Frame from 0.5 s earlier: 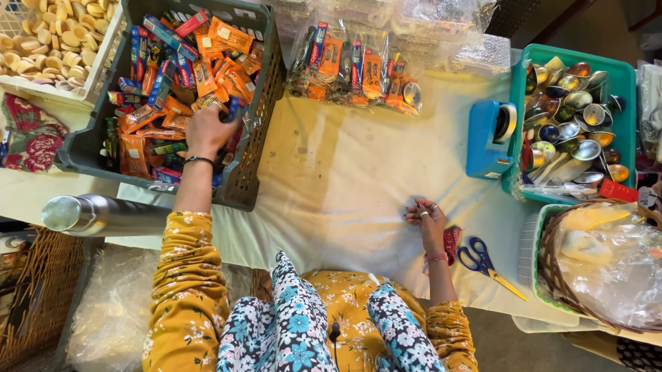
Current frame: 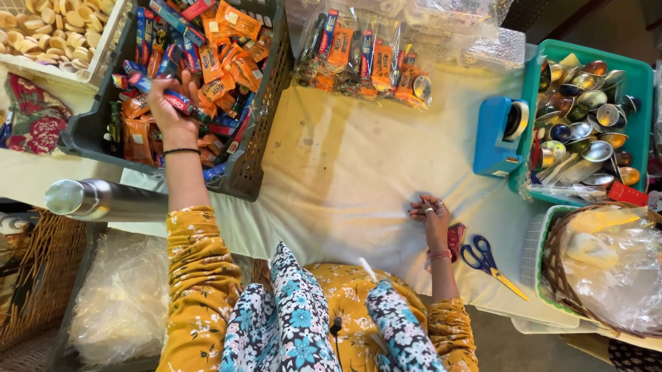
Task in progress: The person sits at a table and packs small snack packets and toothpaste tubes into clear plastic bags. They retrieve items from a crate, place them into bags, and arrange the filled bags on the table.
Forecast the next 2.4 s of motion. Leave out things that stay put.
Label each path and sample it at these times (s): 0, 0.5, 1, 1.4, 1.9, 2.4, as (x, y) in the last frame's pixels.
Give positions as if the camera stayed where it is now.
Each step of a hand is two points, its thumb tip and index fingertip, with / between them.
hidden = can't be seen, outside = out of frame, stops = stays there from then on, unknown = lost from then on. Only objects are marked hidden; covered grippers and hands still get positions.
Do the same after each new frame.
small toothpaste tube and packet bunch: (178, 101) (232, 98) (222, 94) (242, 106) (396, 193) (391, 184)
left hand: (169, 75)/(168, 77) (236, 110)/(220, 96) (233, 93)/(232, 92) (243, 100)/(250, 86) (358, 153)/(346, 129) (280, 123)/(241, 86)
right hand: (426, 201)/(422, 196) (424, 200)/(422, 195) (426, 202)/(424, 196) (406, 198)/(401, 193) (390, 196)/(389, 193) (383, 195)/(405, 178)

